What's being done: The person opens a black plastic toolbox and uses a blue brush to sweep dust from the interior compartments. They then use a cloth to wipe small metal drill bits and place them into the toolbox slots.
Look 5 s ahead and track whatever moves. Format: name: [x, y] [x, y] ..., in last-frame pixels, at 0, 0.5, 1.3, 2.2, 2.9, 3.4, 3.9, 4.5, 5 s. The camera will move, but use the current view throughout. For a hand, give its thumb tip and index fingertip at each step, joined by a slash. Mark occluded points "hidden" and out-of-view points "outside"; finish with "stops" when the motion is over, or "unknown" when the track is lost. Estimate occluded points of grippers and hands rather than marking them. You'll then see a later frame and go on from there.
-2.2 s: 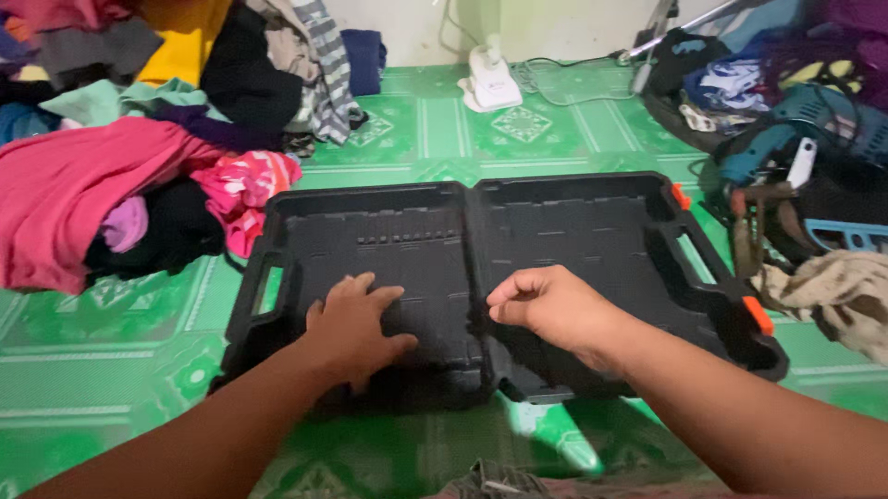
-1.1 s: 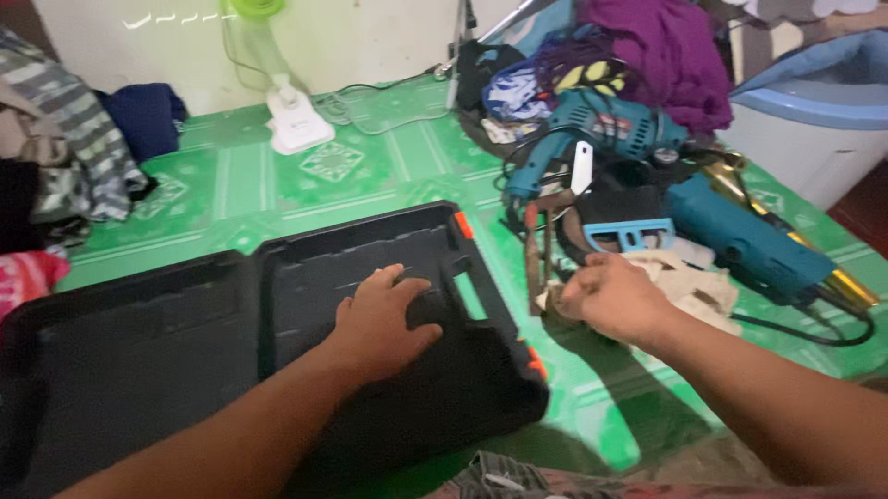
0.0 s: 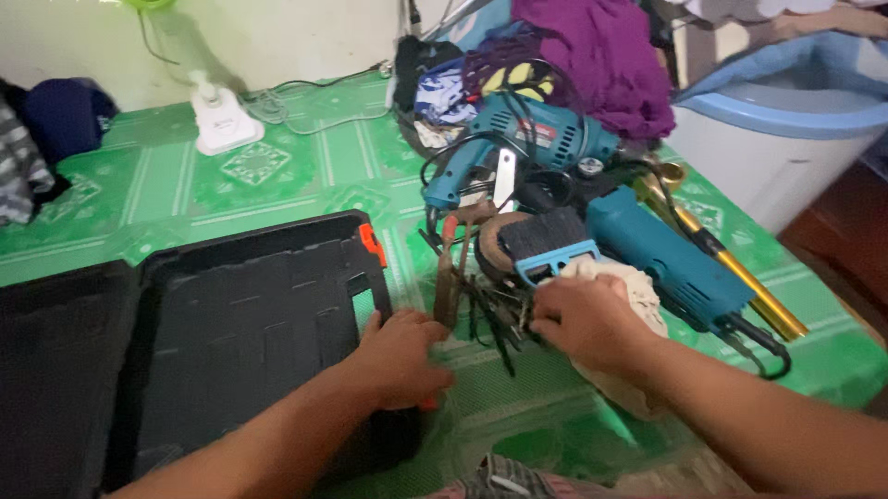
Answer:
beige cloth rag: [624, 326] [624, 326] [624, 326] [624, 303] [591, 357] [573, 354] [578, 323] [580, 361] [572, 367]
small grey-tipped drill bit: hidden hidden [493, 274] [515, 274] hidden hidden [491, 265] hidden hidden
left hand: [449, 383]/[441, 337] [451, 379]/[444, 341] [506, 288]/[503, 281] [502, 285]/[503, 286] [541, 306]/[539, 300] [518, 273]/[519, 311] [485, 260]/[499, 280] [531, 278]/[528, 268] [523, 280]/[516, 278]
right hand: [543, 331]/[543, 319] [534, 353]/[506, 304] [509, 277]/[508, 295] [620, 257]/[629, 256] [556, 283]/[550, 297] [545, 271]/[543, 282] [579, 242]/[564, 246] [545, 266]/[538, 280] [541, 264]/[539, 274]

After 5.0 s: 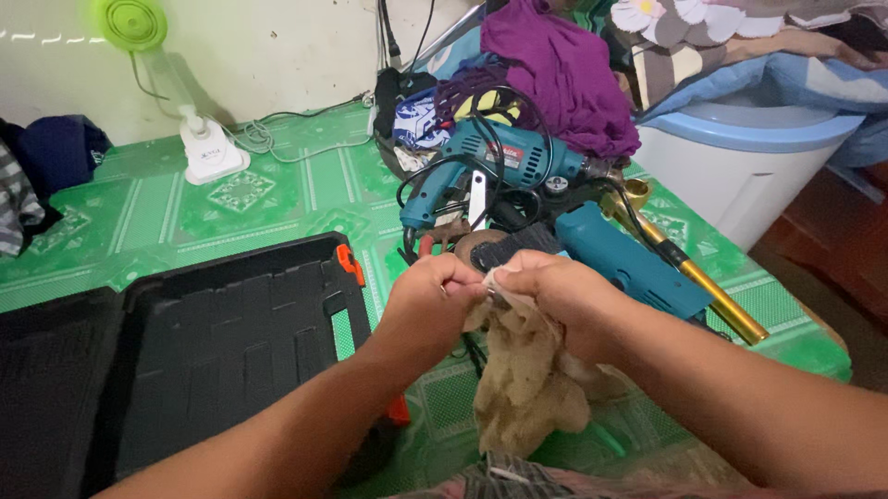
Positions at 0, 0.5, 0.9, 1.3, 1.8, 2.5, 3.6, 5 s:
beige cloth rag: [524, 367] [516, 348] [526, 368] [549, 378] [584, 368] [589, 331] stops
small grey-tipped drill bit: hidden [476, 280] [479, 281] [486, 288] [460, 293] [436, 334] [181, 406] outside
left hand: [482, 288]/[477, 286] [463, 268]/[464, 293] [471, 280]/[468, 309] [471, 288]/[466, 313] [444, 297]/[440, 312] [425, 328]/[429, 334] [162, 408]/[166, 403] outside/[28, 493]
right hand: [501, 273]/[500, 282] [498, 263]/[473, 252] [498, 264]/[492, 267] [503, 270]/[510, 275] [570, 296]/[567, 268] [453, 344]/[449, 325] [193, 399]/[197, 382] outside/[90, 498]

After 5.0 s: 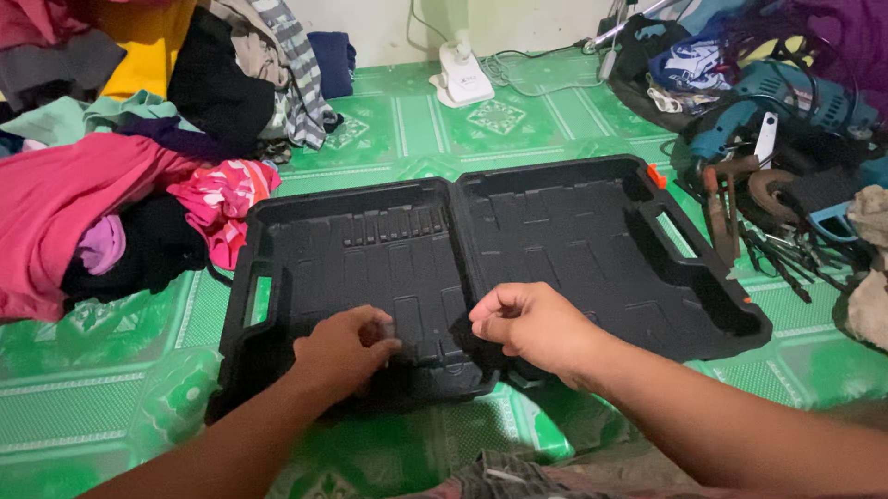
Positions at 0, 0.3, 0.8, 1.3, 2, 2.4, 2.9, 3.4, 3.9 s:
small grey-tipped drill bit: [386, 333] [391, 334] hidden hidden [390, 371] [393, 373] [397, 373] [396, 368] [397, 365]
left hand: [393, 349]/[385, 326] [392, 359]/[388, 320] [390, 366]/[383, 340] [398, 375]/[397, 356] [386, 392]/[389, 374] [390, 397]/[392, 362] [396, 395]/[397, 355] [403, 386]/[394, 359] [406, 391]/[395, 363]
right hand: [479, 328]/[476, 327] [477, 329]/[474, 328] [474, 335]/[472, 329] [474, 337]/[474, 330] [470, 341]/[470, 334] [472, 341]/[472, 334] [471, 361]/[484, 296] [472, 365]/[484, 297] [473, 370]/[484, 299]

